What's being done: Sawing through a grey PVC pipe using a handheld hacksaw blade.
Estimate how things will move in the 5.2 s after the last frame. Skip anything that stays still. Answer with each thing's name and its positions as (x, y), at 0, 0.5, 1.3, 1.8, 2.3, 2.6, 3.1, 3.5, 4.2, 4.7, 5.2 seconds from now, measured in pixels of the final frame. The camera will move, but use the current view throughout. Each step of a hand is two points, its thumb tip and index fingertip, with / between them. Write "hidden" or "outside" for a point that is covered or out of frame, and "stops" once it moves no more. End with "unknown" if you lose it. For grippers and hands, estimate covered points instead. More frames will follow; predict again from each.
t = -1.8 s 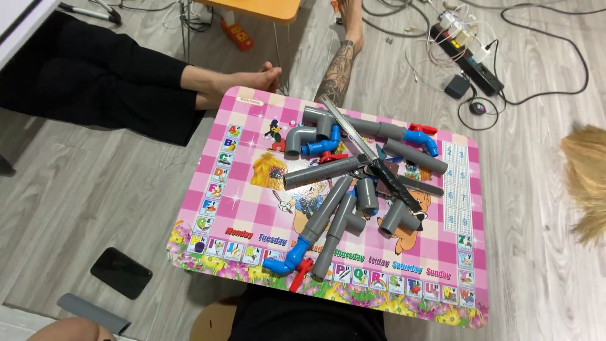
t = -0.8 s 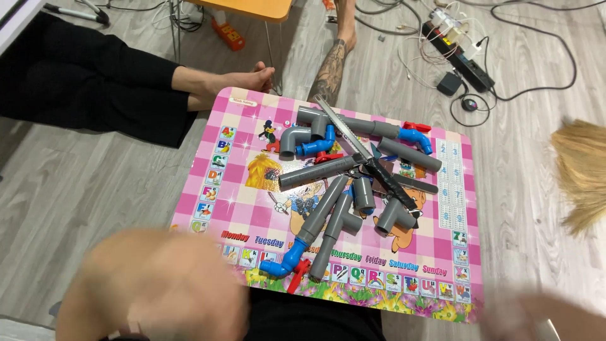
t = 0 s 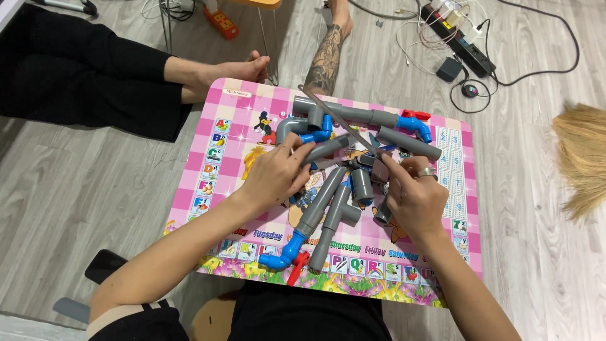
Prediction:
hacksaw blade with black handle: (362, 141) (351, 150) (351, 150) (351, 154) (347, 163) (349, 157) (348, 160) (351, 156) (361, 155) stops
straight grey PVC pipe: (312, 154) (319, 130) (333, 148) (322, 142) (318, 149) (323, 147) (320, 149) (325, 149) (322, 134) (324, 129) (329, 131)
left hand: (308, 164)/(312, 147) (302, 152)/(303, 130) (314, 168)/(319, 150) (306, 164)/(307, 145) (305, 166)/(304, 147) (304, 166)/(305, 146) (296, 165)/(301, 145) (295, 165)/(301, 144) (293, 156)/(290, 136) stops
right hand: (396, 170)/(384, 159) (374, 180)/(362, 165) (375, 182)/(364, 164) (376, 185)/(365, 168) (368, 186)/(361, 168) (362, 190)/(357, 170) (355, 192)/(348, 173) (361, 195)/(350, 172) (364, 191)/(355, 163) (360, 191)/(347, 170) (360, 189)/(354, 168)

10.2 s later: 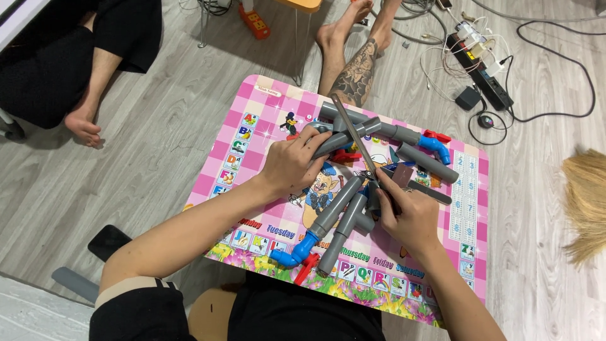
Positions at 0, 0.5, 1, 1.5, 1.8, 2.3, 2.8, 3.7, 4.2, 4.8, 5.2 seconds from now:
hacksaw blade with black handle: (366, 157) (367, 159) (378, 151) stops
straight grey PVC pipe: (338, 140) (336, 140) (334, 128) (337, 130) (350, 145) (352, 140) (353, 132) (356, 143) (355, 143) (353, 144) (351, 140)
left hand: (326, 153)/(331, 133) (326, 152)/(330, 133) (325, 146)/(324, 126) (328, 146)/(328, 126) (334, 159)/(340, 136) (335, 155)/(338, 134) (334, 154)/(339, 130) (337, 158)/(345, 135) (337, 158)/(344, 137) (337, 157)/(343, 136) (335, 153)/(339, 133)
right hand: (381, 190)/(375, 170) (381, 189)/(375, 170) (393, 186)/(387, 167) stops

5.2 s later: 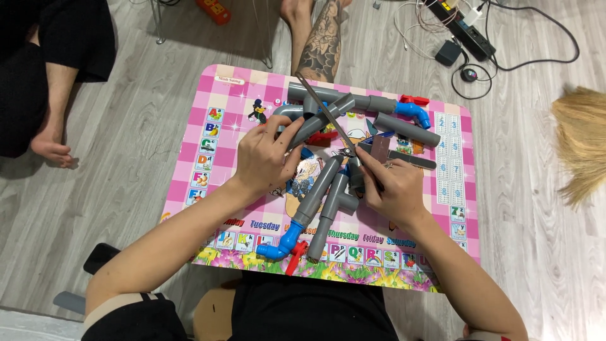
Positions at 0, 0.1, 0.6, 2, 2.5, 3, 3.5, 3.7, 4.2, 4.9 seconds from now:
straight grey PVC pipe: (315, 123) (313, 123) (310, 111) (328, 131) (321, 128) (313, 119) stops

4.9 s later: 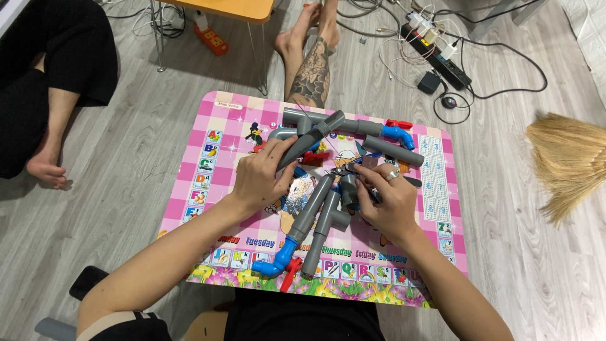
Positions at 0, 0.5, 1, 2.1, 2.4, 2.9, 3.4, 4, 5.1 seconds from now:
hacksaw blade with black handle: (337, 154) (341, 154) (341, 157) (341, 158) (342, 158) (343, 159) (342, 170) (339, 180) (336, 178)
left hand: (295, 161)/(296, 139) (297, 161)/(298, 141) (296, 164)/(299, 143) (296, 165)/(298, 144) (296, 164)/(298, 145) (296, 165)/(297, 146) (297, 167)/(309, 138) (297, 168)/(311, 142) (295, 165)/(308, 138)

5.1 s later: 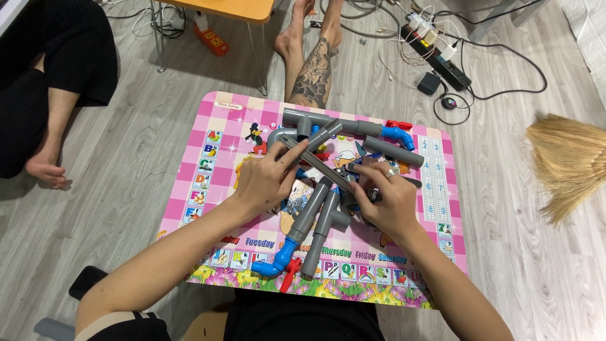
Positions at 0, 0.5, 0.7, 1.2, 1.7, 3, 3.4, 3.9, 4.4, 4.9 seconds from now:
hacksaw blade with black handle: (335, 178) (329, 169) (336, 161) stops
straight grey PVC pipe: (306, 148) (300, 139) (300, 139) (301, 138) (300, 139) (301, 139) (301, 136) (302, 136) (307, 135) (317, 154)
left hand: (295, 166)/(307, 139) (290, 159)/(297, 127) (290, 160)/(294, 125) (290, 158)/(292, 124) (291, 158)/(291, 125) (292, 159)/(297, 133) (290, 157)/(296, 132) (290, 159)/(295, 133) (295, 162)/(301, 136) (300, 171)/(312, 148)

